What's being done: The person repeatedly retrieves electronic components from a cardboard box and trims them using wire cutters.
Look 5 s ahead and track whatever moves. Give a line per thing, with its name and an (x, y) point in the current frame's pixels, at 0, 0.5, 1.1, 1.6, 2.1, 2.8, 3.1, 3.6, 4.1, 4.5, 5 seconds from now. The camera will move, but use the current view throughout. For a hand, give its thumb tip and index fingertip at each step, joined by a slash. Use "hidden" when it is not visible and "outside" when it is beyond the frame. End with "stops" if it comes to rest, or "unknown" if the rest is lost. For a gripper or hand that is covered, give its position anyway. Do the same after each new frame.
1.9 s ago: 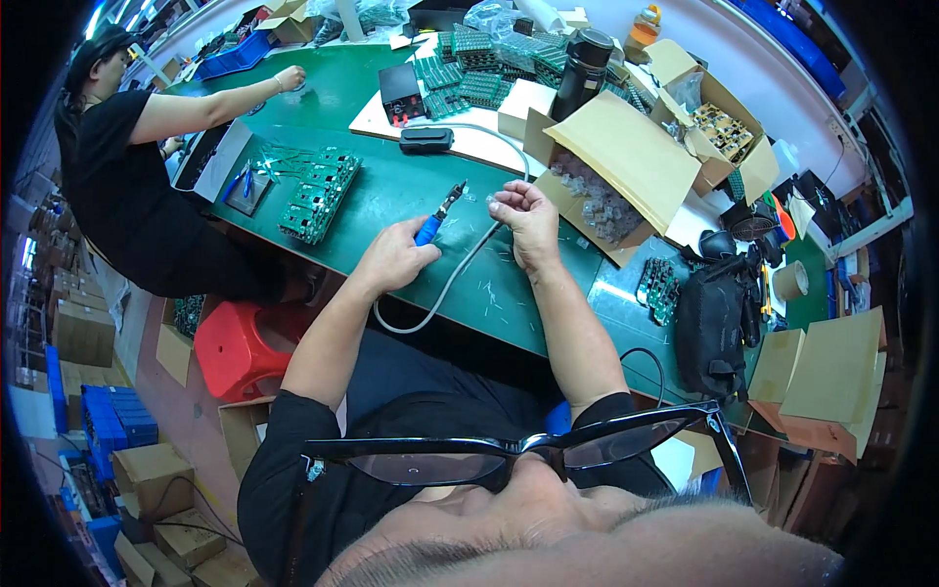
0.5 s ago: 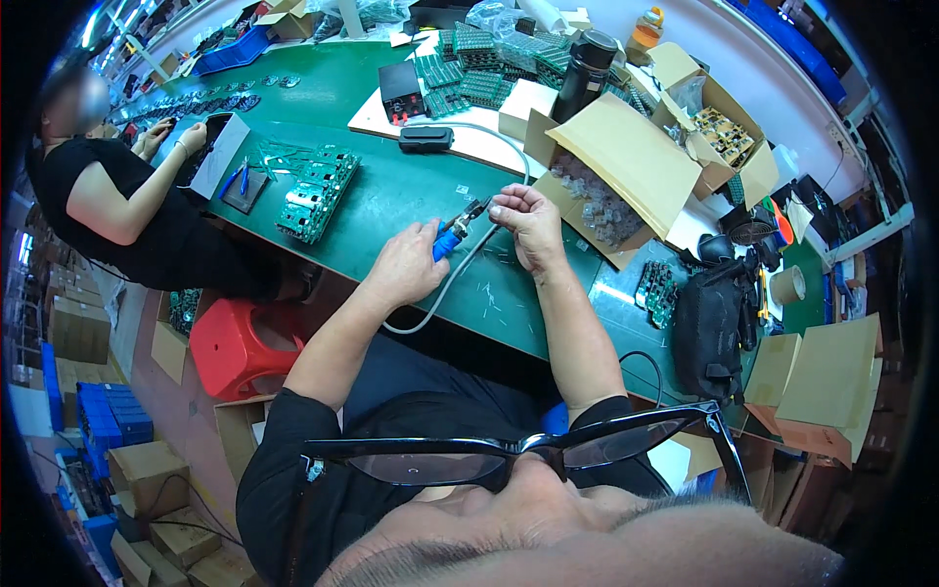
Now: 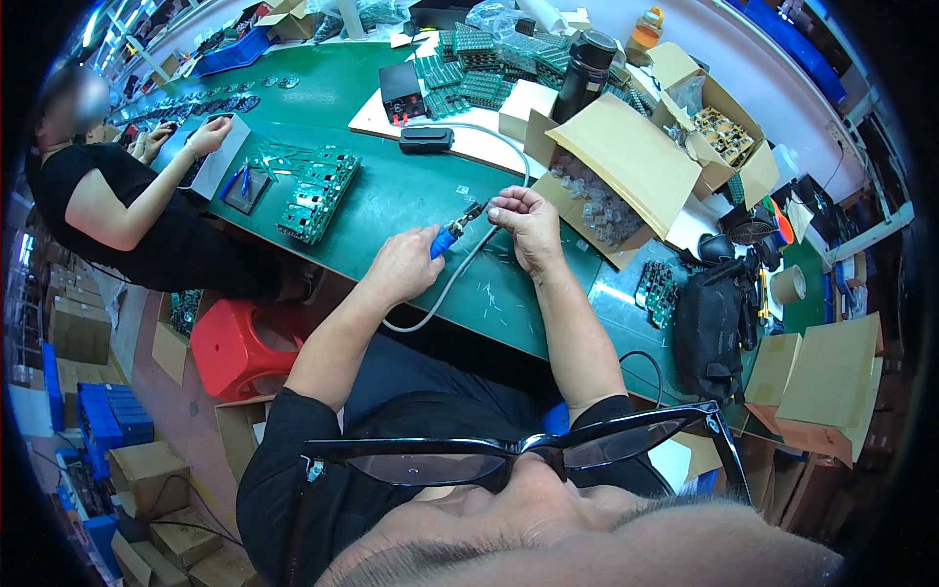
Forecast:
blue-handled wire cutters: (449, 235) (443, 230) (408, 204) (412, 207) (412, 208) (404, 206) (405, 205) (438, 227) (446, 236) stops
small clear plastic component: (489, 205) (487, 207) (508, 204) hidden hidden hidden hidden hidden hidden hidden hidden
small clear plastic component: hidden hidden hidden hidden (556, 184) (479, 208) (487, 207) stops
left hand: (436, 257)/(435, 231) (438, 254)/(435, 250) (398, 221)/(436, 214) (404, 219)/(442, 214) (402, 222)/(442, 214) (395, 223)/(437, 216) (397, 224)/(434, 217) (434, 263)/(434, 258) (435, 265)/(434, 243) (435, 262)/(432, 224) (434, 263)/(429, 220)
right hand: (492, 211)/(500, 192) (490, 212)/(499, 196) (502, 211)/(510, 194) (595, 209)/(598, 201) (556, 191)/(554, 181) (484, 211)/(483, 198) (488, 206)/(489, 191) (492, 205)/(494, 195) (490, 207)/(494, 200) stops

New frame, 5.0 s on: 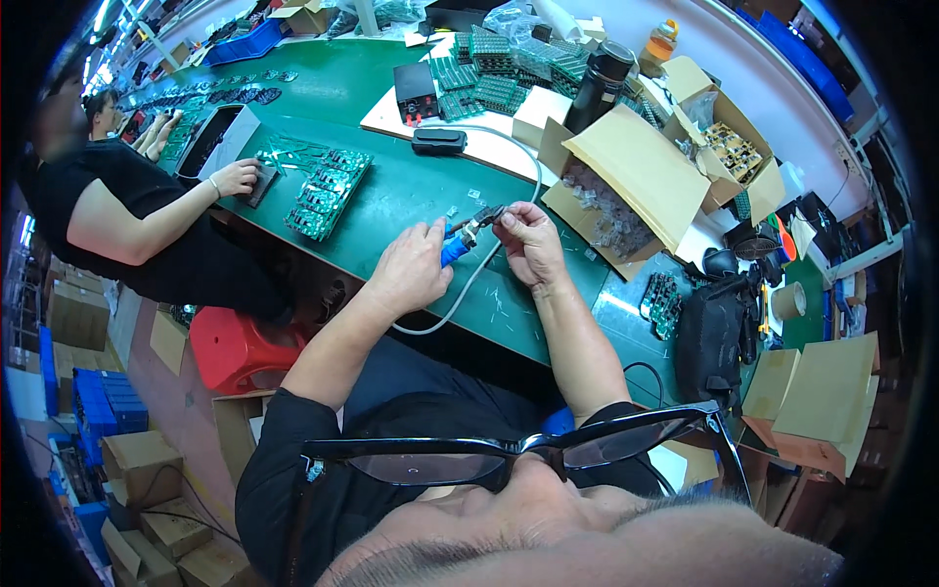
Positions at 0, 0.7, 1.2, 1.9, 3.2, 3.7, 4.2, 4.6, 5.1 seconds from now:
blue-handled wire cutters: (459, 241) (453, 241) (456, 239) (454, 243) (432, 222) (428, 221) (428, 222) (437, 227) (461, 230)
left hand: (443, 265)/(440, 222) (439, 262)/(438, 235) (443, 266)/(440, 228) (431, 265)/(434, 229) (419, 236)/(461, 236) (417, 237)/(459, 234) (419, 240)/(459, 234) (435, 249)/(460, 240) (458, 266)/(456, 236)
right hand: (506, 214)/(512, 208) (500, 217)/(504, 212) (501, 214)/(504, 209) (498, 221)/(503, 215) (582, 210)/(582, 195) (593, 199)/(596, 185) (524, 201)/(522, 190) (525, 197)/(525, 182) (519, 203)/(520, 194)

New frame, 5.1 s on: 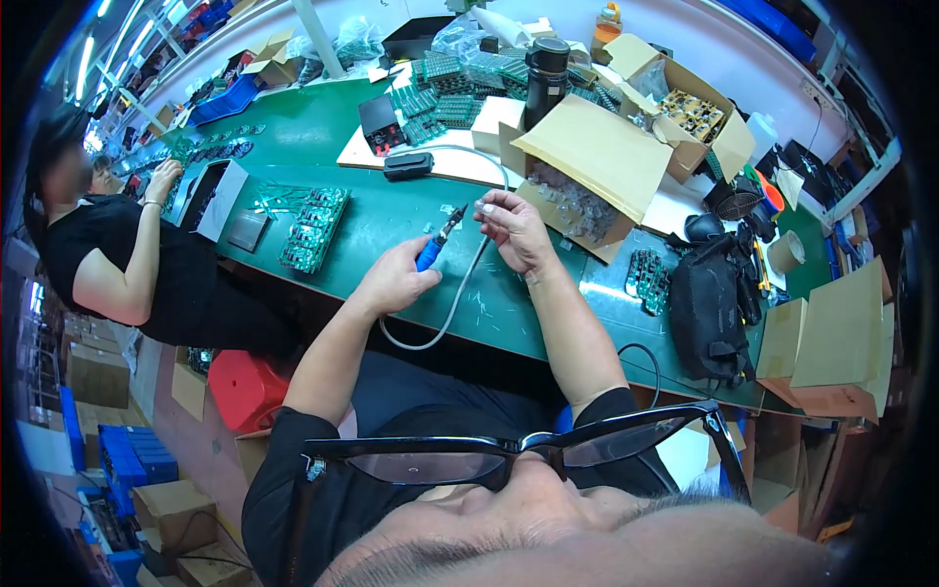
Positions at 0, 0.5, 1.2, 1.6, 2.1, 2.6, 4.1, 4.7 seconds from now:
blue-handled wire cutters: (436, 244) (442, 246) (439, 248) (438, 248) (439, 252) (435, 246) (401, 236) (407, 238)
small clear plastic component: hidden hidden hidden hidden hidden hidden (549, 195) (494, 204)
left hand: (437, 278)/(434, 251) (442, 277)/(433, 241) (435, 274)/(418, 233) (433, 274)/(417, 232) (429, 275)/(420, 244) (429, 269)/(425, 247) (400, 260)/(431, 243) (408, 259)/(432, 242)
right hand: (485, 208)/(485, 200) (478, 213)/(478, 206) (480, 214)/(479, 205) (478, 217)/(478, 209) (478, 219)/(479, 211) (478, 218)/(483, 213) (549, 200)/(552, 188) (503, 197)/(496, 196)

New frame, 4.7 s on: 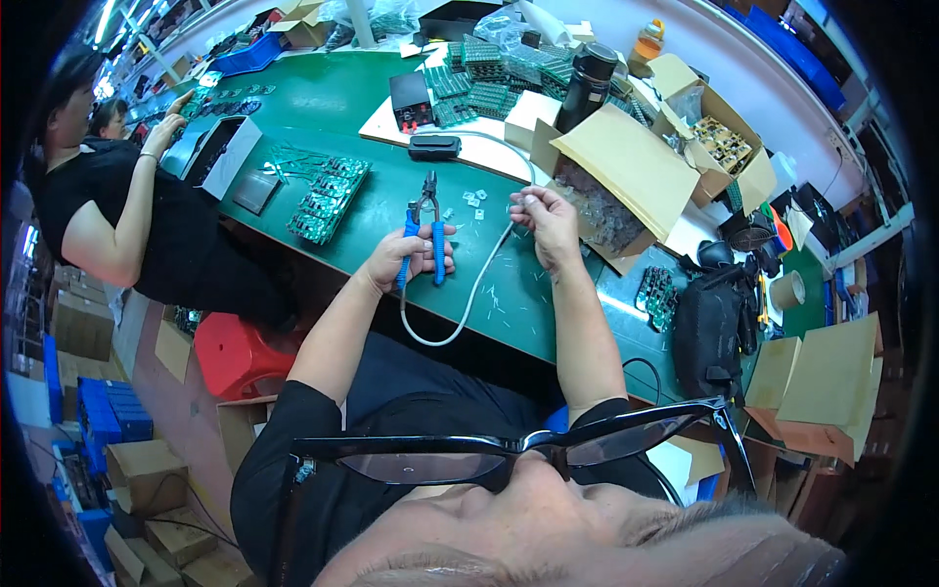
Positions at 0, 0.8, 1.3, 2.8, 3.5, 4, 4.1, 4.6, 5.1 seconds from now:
blue-handled wire cutters: (425, 222) (429, 225) (456, 231) (457, 238) (448, 230) (457, 238) stops
small clear plastic component: (518, 200) (497, 211) (503, 206) (497, 209) (506, 204) (506, 207) (503, 207) (502, 204) (497, 211)
left hand: (425, 244)/(450, 229) (436, 251)/(453, 234) (453, 261)/(450, 235) (446, 264)/(445, 248) (450, 262)/(443, 257) (454, 270)/(451, 248) (458, 271)/(457, 240) (459, 262)/(459, 240) (452, 259)/(448, 237)
right hand: (528, 194)/(520, 192) (501, 205)/(498, 200) (509, 201)/(506, 198) (499, 210)/(503, 203) (512, 203)/(508, 190) (513, 203)/(514, 198) (512, 204)/(512, 201) (507, 201)/(508, 197) (505, 207)/(507, 203)

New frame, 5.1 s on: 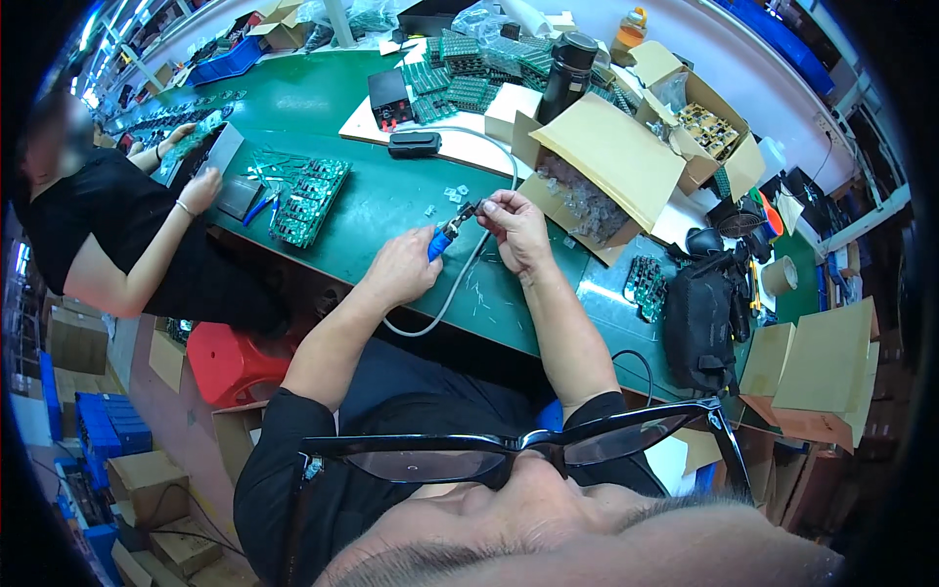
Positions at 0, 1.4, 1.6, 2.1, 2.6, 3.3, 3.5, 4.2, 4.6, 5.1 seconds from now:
blue-handled wire cutters: (446, 235) (381, 217) (385, 216) (394, 218) (436, 232) stops
small clear plastic component: hidden hidden hidden (500, 193) (485, 202) stops
left hand: (436, 256)/(432, 234) (382, 243)/(409, 221) (383, 242)/(411, 220) (399, 249)/(415, 225) (436, 264)/(432, 252) (438, 265)/(438, 241) (440, 262)/(436, 246) (443, 256)/(444, 238) (439, 259)/(432, 254) (438, 266)/(432, 261)
right hand: (487, 202)/(489, 198) (546, 195)/(549, 180) (543, 196)/(549, 183) (503, 192)/(501, 179) (487, 199)/(491, 179) (493, 198)/(495, 192) stops

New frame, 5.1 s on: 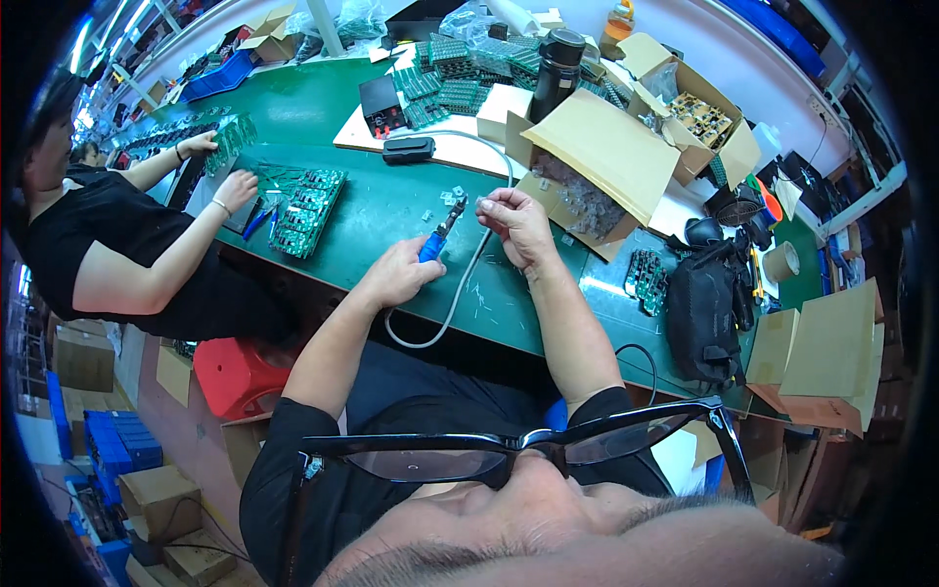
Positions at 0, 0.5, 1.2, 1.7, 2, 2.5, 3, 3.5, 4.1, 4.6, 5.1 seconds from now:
blue-handled wire cutters: (439, 236) (391, 225) (392, 226) (392, 225) (394, 225) (432, 228) (451, 236) (451, 235) (447, 241) (420, 232) (452, 236)
small clear plastic component: hidden hidden hidden hidden (509, 185) (482, 196) (478, 200) (478, 199) (476, 205) (479, 206) (484, 200)
left hand: (437, 269)/(431, 265) (393, 251)/(416, 232) (397, 253)/(418, 232) (399, 246)/(420, 226) (401, 251)/(418, 230) (434, 262)/(435, 251) (450, 269)/(443, 236) (449, 264)/(444, 235) (445, 263)/(434, 255) (424, 259)/(438, 247) (445, 262)/(432, 224)
right hand: (484, 202)/(488, 196) (523, 194)/(523, 183) (540, 191)/(542, 179) (537, 189)/(542, 182) (508, 183)/(506, 183) (488, 192)/(481, 193) (486, 195)/(481, 198) (486, 194)/(480, 197) (482, 200)/(478, 203) (483, 200)/(479, 202) (492, 195)/(486, 193)

